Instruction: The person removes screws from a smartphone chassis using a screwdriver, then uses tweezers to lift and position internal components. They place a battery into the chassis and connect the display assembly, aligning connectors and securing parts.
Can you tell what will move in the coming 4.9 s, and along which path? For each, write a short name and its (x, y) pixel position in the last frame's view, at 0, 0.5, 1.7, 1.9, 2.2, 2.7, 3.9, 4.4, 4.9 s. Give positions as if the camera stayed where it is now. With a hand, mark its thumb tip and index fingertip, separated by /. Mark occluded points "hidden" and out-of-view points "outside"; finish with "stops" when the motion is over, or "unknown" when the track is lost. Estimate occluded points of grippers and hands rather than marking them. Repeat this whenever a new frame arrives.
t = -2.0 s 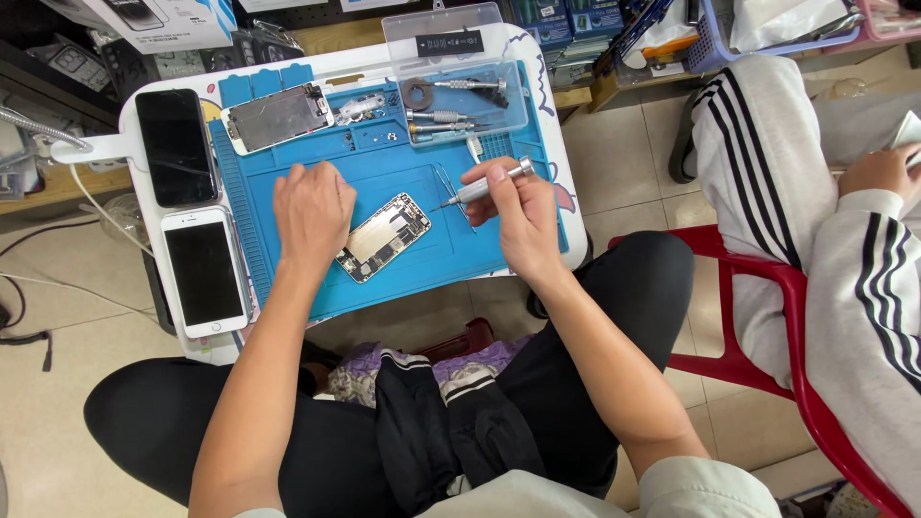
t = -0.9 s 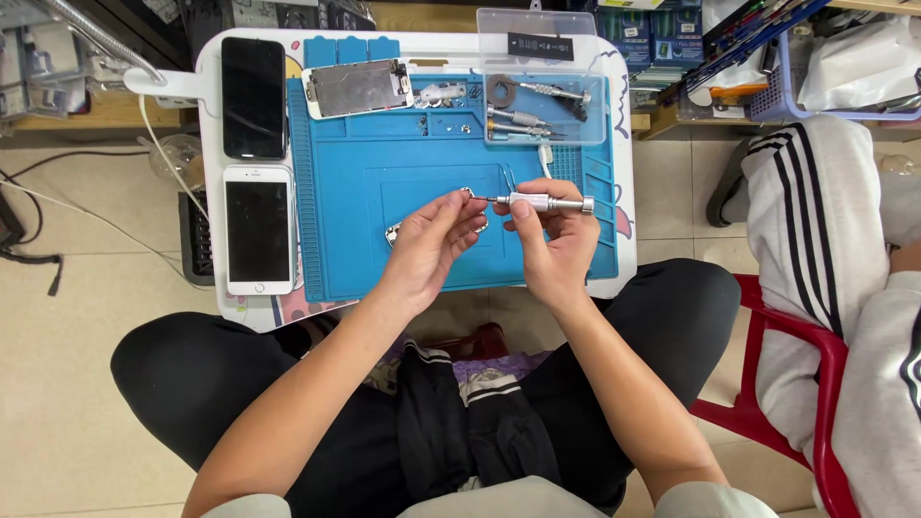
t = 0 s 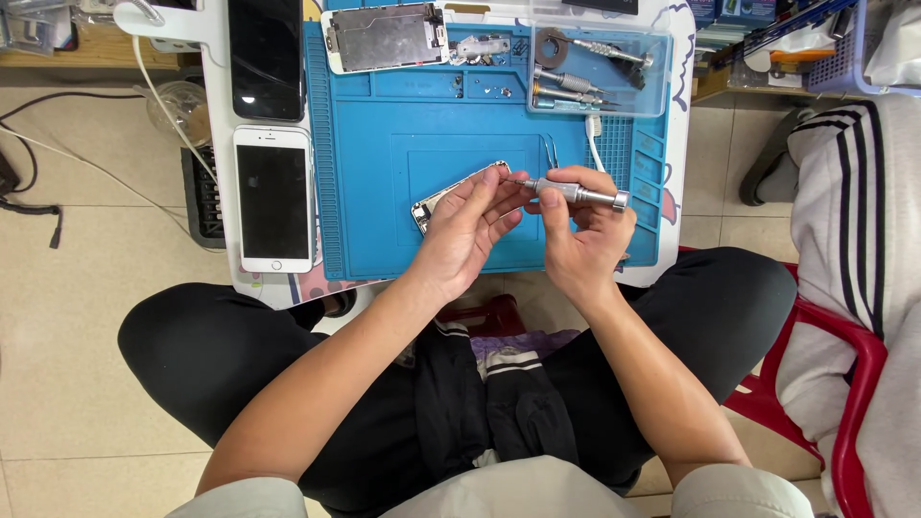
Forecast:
silver precision screwdriver: (571, 191) (573, 189) (567, 167) (566, 167) (563, 168) (560, 166) (542, 162) (536, 167) (533, 170)
left hand: (488, 170)/(508, 168) (492, 172)/(512, 170) (515, 175)/(516, 170) (514, 177)/(517, 172) (512, 176)/(517, 173) (510, 175)/(516, 169) (485, 224)/(484, 181) stops
right hand: (546, 187)/(551, 174) (547, 184)/(552, 174) (570, 164)/(554, 162) (573, 161)/(557, 162) (570, 162)/(554, 162) (569, 160)/(554, 160) (519, 165)/(519, 163) (516, 170)/(515, 168) (512, 174)/(514, 169)

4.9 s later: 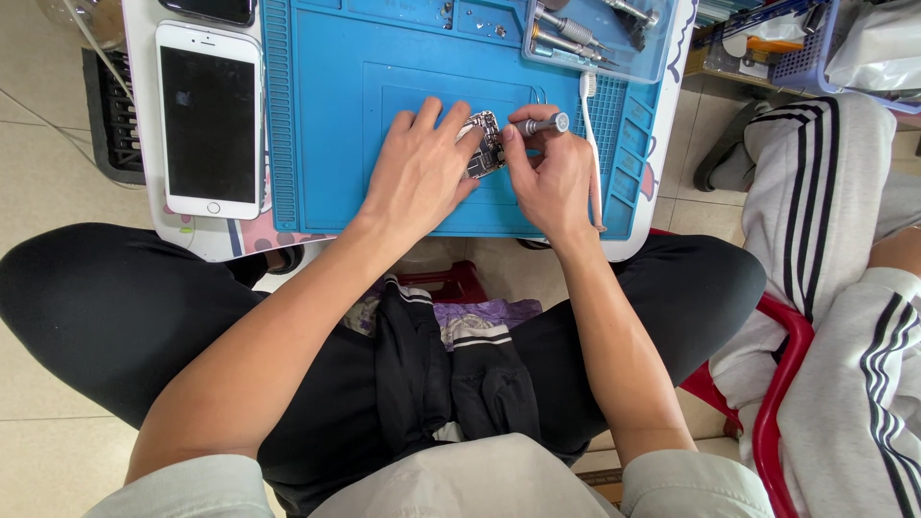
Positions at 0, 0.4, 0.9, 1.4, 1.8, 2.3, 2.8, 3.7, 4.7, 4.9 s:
silver precision screwdriver: (535, 127) (514, 128) (495, 129) (488, 132) (488, 128) (492, 130) (594, 87) outside (598, 14) (598, 14)
open smartphone chassis: (462, 154) (462, 154) (462, 154) (462, 154) (462, 154) (462, 154) (462, 154) (440, 131) (446, 129) (452, 138)
left hand: (468, 178)/(472, 135) (470, 173)/(465, 129) (469, 174)/(460, 133) (469, 174)/(464, 130) (467, 176)/(464, 131) (468, 175)/(463, 131) (470, 174)/(474, 117) (444, 156)/(432, 62) (419, 137)/(414, 85) (433, 150)/(421, 78)
right hand: (512, 128)/(514, 122) (494, 135)/(502, 122) (518, 116)/(507, 102) (497, 99)/(494, 88) (502, 104)/(499, 76) (509, 106)/(492, 83) (618, 80)/(616, 61) (616, 27)/(618, 5) unknown

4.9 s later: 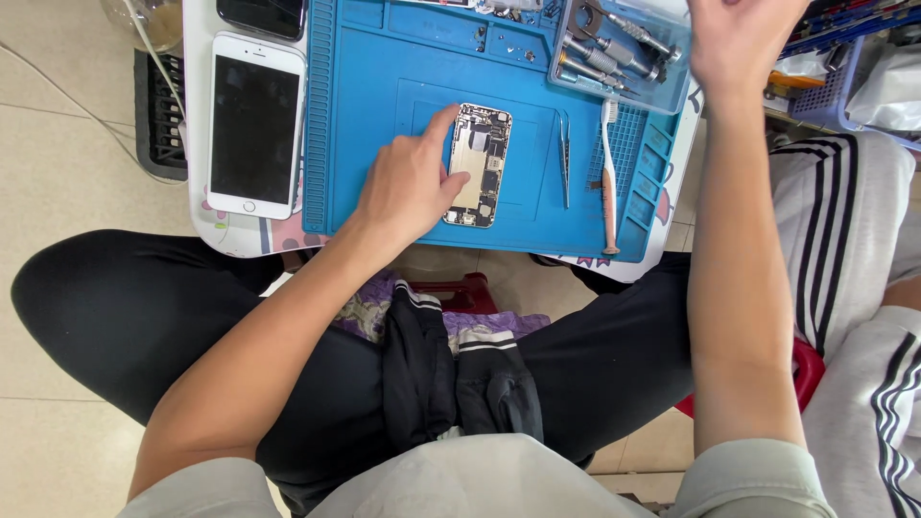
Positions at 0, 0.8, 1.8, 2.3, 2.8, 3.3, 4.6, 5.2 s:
black phone battery: hidden (528, 171) (505, 166) (526, 154) (482, 165) (481, 167) (472, 161) (472, 161)
left hand: (458, 176)/(452, 110) (522, 163)/(533, 143) (516, 168)/(534, 129) (505, 156)/(505, 143) (477, 146)/(461, 162) (473, 156)/(456, 156) (438, 20)/outside (494, 23)/outside
right hand: outside (567, 187)/(579, 202) (548, 199)/(537, 196) (515, 205)/(512, 191) (512, 175)/(510, 167) (502, 191)/(503, 182) (509, 172)/(512, 166) (525, 151)/(542, 110)

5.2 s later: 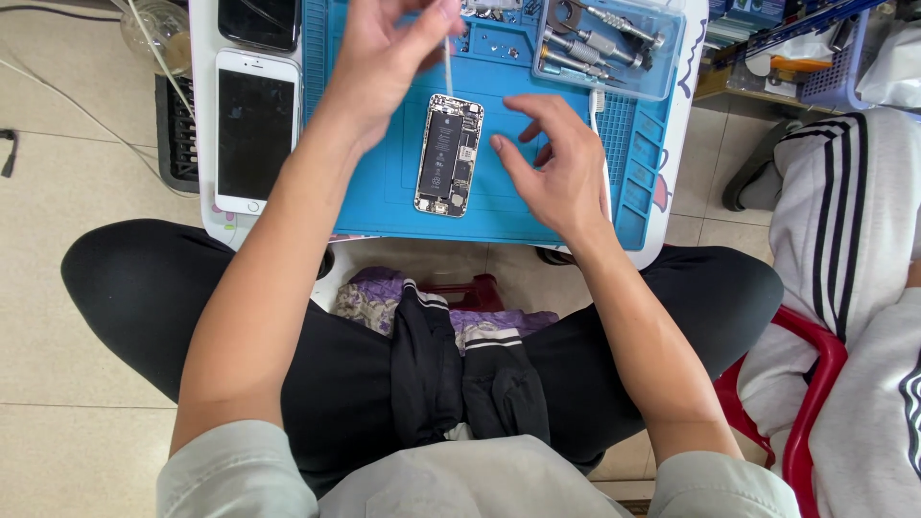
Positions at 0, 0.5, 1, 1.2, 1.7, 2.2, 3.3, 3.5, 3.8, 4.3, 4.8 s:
white-framed phone display assembly: (448, 43) (545, 88) (563, 100) (556, 96) (481, 60) (460, 57) (468, 64) stops
left hand: (451, 21)/outside (478, 159)/(459, 82) (427, 212)/(444, 173) (440, 199)/(445, 161) (468, 84)/(469, 74) (457, 71)/(464, 49) (451, 92)/(454, 79) (450, 93)/(453, 79) (451, 88)/(452, 80) (452, 89)/(451, 82) (452, 91)/(451, 74)
right hand: (498, 145)/(508, 103) (563, 107)/(563, 99) (567, 98)/(570, 86) (558, 114)/(562, 109) (532, 71)/(542, 34) (492, 116)/(488, 91) (476, 121)/(477, 120) stops

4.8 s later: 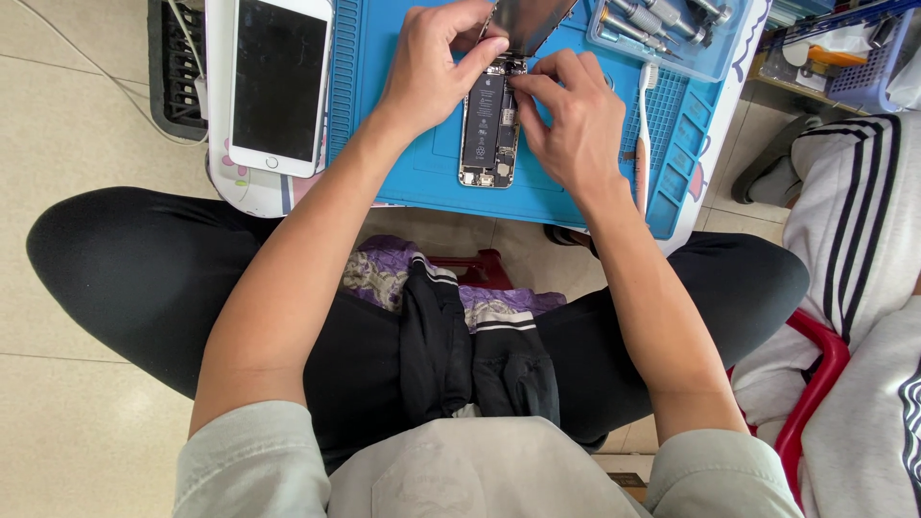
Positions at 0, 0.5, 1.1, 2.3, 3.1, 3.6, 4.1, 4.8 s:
white-framed phone display assembly: (530, 19) (534, 12) (535, 15) (528, 18) (527, 22) (528, 28) (526, 66) (522, 72)
left hand: (502, 44)/(504, 23) (505, 43)/(507, 26) (504, 44)/(507, 29) (498, 47)/(501, 33) (497, 52)/(500, 31) (498, 54)/(500, 34) (491, 68)/(509, 50) (488, 66)/(506, 49)
right hand: (523, 88)/(516, 82) (519, 112)/(510, 75) (523, 109)/(516, 68) (517, 105)/(511, 79) stops

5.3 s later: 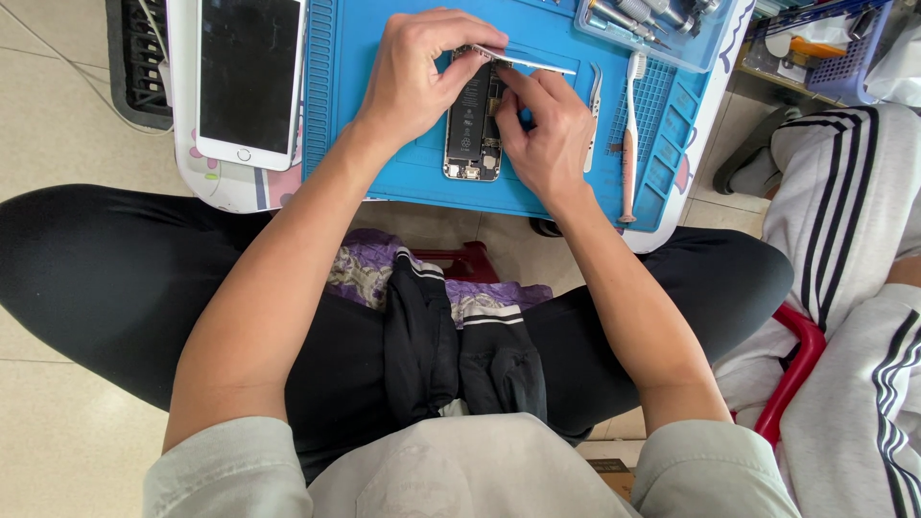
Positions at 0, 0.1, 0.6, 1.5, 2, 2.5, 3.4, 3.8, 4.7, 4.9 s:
white-framed phone display assembly: (521, 62) (520, 63) (521, 40) (523, 48) (521, 55) (517, 53) (515, 56) (517, 57) (522, 36) (521, 36)
right hand: (509, 96)/(502, 73) (510, 97)/(501, 70) (508, 107)/(502, 67) (506, 114)/(500, 64) (506, 114)/(500, 67) (507, 110)/(502, 74) (504, 110)/(498, 75) (501, 113)/(501, 68) (500, 92)/(498, 81) (500, 78)/(502, 79)

